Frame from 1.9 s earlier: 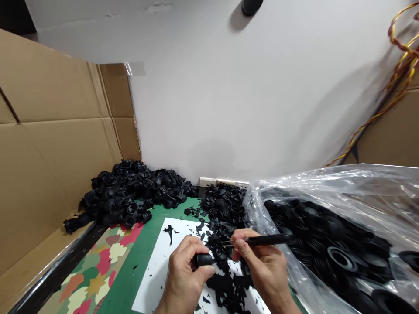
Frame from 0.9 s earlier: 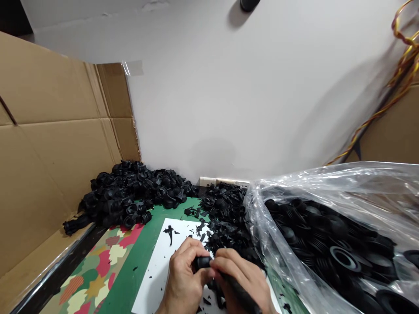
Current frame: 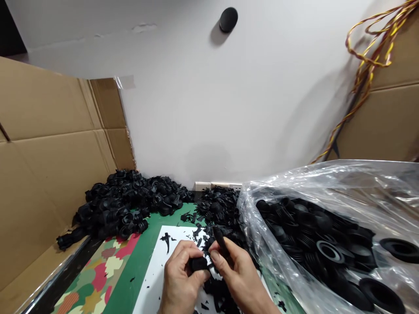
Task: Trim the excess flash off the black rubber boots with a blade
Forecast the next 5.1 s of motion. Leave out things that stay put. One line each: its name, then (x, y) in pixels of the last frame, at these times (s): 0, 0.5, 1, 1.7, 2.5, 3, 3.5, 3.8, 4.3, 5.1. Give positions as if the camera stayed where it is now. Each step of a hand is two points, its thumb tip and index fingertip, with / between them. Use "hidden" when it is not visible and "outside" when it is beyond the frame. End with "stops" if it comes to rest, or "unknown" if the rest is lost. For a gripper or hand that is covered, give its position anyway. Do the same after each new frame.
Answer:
black-handled trimming blade: (221, 244) (246, 243) (237, 255) (247, 254) (245, 247) (244, 246) (239, 257) (237, 279) (251, 244) (234, 263)
left hand: (203, 270)/(205, 262) (202, 267)/(204, 268) (205, 267)/(205, 270) (208, 271)/(209, 273) (204, 269)/(205, 265) (202, 269)/(205, 264) (210, 266)/(207, 267) (212, 265)/(205, 268) (206, 271)/(208, 269) (217, 269)/(209, 268)
right hand: (211, 247)/(212, 254) (225, 245)/(219, 242) (212, 263)/(211, 261) (227, 247)/(223, 249) (222, 252)/(220, 252) (221, 251)/(219, 253) (213, 262)/(212, 262) (208, 272)/(206, 276) (225, 244)/(224, 250) (210, 268)/(208, 267)

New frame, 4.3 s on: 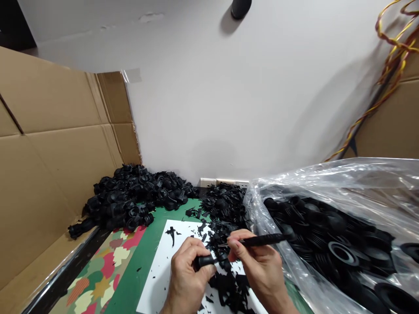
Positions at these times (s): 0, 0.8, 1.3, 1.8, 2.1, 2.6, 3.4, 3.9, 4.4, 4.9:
black-handled trimming blade: (258, 240) (240, 258) (240, 278) (250, 236) (228, 238) (226, 239) (260, 206) (392, 203) (318, 303) (222, 256)
black ribbed rubber boot: (204, 261) (202, 262) (202, 265) (204, 262) (204, 260) (207, 253) (238, 213) (360, 203) (363, 220) (363, 220)
left hand: (210, 264)/(212, 262) (222, 263)/(214, 261) (217, 262)/(213, 266) (205, 266)/(212, 261) (204, 265)/(211, 257) (209, 265)/(211, 241) (203, 239)/(192, 221) (202, 237)/(198, 231) (176, 253)/(179, 246) (222, 244)/(221, 236)
right hand: (231, 239)/(230, 245) (216, 261)/(213, 260) (218, 259)/(212, 263) (232, 237)/(230, 243) (220, 241)/(219, 248) (211, 248)/(216, 256) (248, 217)/(246, 209) (370, 207)/(362, 203) (306, 307)/(295, 301) (235, 267)/(225, 265)

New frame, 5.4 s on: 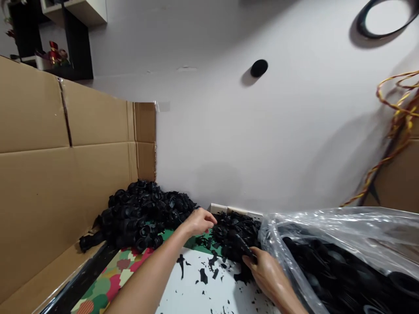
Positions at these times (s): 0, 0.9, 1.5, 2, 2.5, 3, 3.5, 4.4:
black-handled trimming blade: (245, 248) (227, 226) (211, 246) (254, 256) (274, 252) (268, 279) (265, 312) (267, 287)
black ribbed rubber boot: hidden hidden (190, 261) (193, 269) (217, 266) (221, 282) (222, 287) (224, 287)
left hand: (211, 227)/(211, 222) (192, 250)/(196, 244) (193, 270)/(189, 261) (197, 282)/(202, 259) (226, 278)/(220, 258) (234, 293)/(230, 279) (238, 303)/(231, 293) (236, 301)/(232, 287)
right hand: (248, 254)/(244, 255) (231, 230)/(227, 229) (212, 247)/(209, 252) (243, 254)/(238, 260) (260, 245)/(254, 261) (240, 278)/(242, 277) (240, 284)/(237, 293) (241, 284)/(241, 287)

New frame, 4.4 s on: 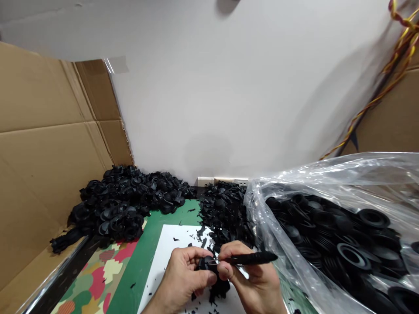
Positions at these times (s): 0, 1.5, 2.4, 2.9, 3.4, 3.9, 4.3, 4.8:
black-handled trimming blade: (249, 259) (222, 259) (223, 259) (229, 246) (230, 256) (225, 259) (255, 239) (248, 249)
black ribbed rubber boot: (208, 265) (205, 260) (207, 271) (196, 260) (196, 253) (203, 258) (200, 253) (202, 254)
left hand: (219, 276)/(216, 262) (206, 249)/(206, 247) (214, 258)/(212, 263) (202, 267)/(198, 248) (200, 256)/(199, 241) (203, 259)/(204, 246) (200, 255)/(199, 240) (201, 255)/(198, 241)
right hand: (222, 262)/(223, 264) (214, 257)/(211, 260) (222, 251)/(223, 267) (222, 246)/(221, 252) (213, 256)/(211, 261) (213, 255)/(218, 269) (241, 236)/(228, 238) (222, 253)/(219, 247)

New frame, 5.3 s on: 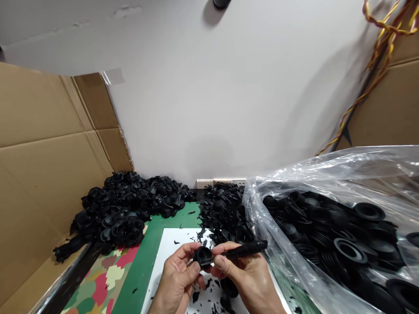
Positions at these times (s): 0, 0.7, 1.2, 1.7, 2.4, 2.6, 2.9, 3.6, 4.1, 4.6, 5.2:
black-handled trimming blade: (241, 250) (249, 246) (275, 237) (255, 237) (244, 257) (244, 258) (236, 251) (245, 236) (209, 261) (224, 252) (240, 241)
black ribbed rubber boot: (204, 257) (192, 250) (203, 266) (194, 255) (205, 264) (205, 265) (183, 250) (186, 250) (198, 264) (179, 252) (186, 258)
left hand: (203, 259)/(199, 245) (192, 251)/(190, 240) (202, 256)/(211, 259) (193, 252)/(196, 244) (203, 264)/(205, 253) (204, 264)/(206, 252) (182, 244)/(182, 236) (184, 246)/(184, 237) (199, 255)/(202, 252) (175, 237)/(180, 241) (182, 243)/(189, 246)
right hand: (214, 254)/(215, 252) (224, 245)/(225, 254) (248, 228)/(247, 233) (230, 236)/(230, 242) (218, 256)/(217, 255) (218, 256)/(216, 258) (212, 259)/(216, 268) (226, 240)/(224, 247) (212, 260)/(207, 274) unknown

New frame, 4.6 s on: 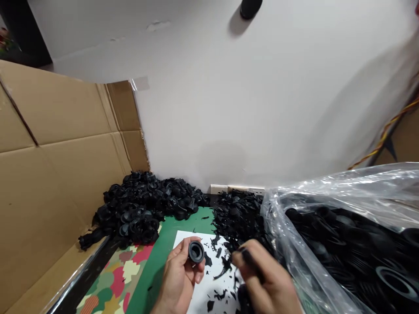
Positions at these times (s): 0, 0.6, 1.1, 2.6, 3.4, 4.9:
black-handled trimming blade: (242, 258) (261, 250) (258, 244) (253, 258) (234, 259) (241, 251)
black ribbed rubber boot: (196, 252) (203, 259) (205, 263) (207, 264) (223, 283) (227, 276)
left hand: (192, 237)/(196, 242) (200, 243)/(206, 248) (203, 243)/(210, 253) (204, 245)/(208, 251) (219, 266)/(225, 274) (212, 263)/(218, 265)

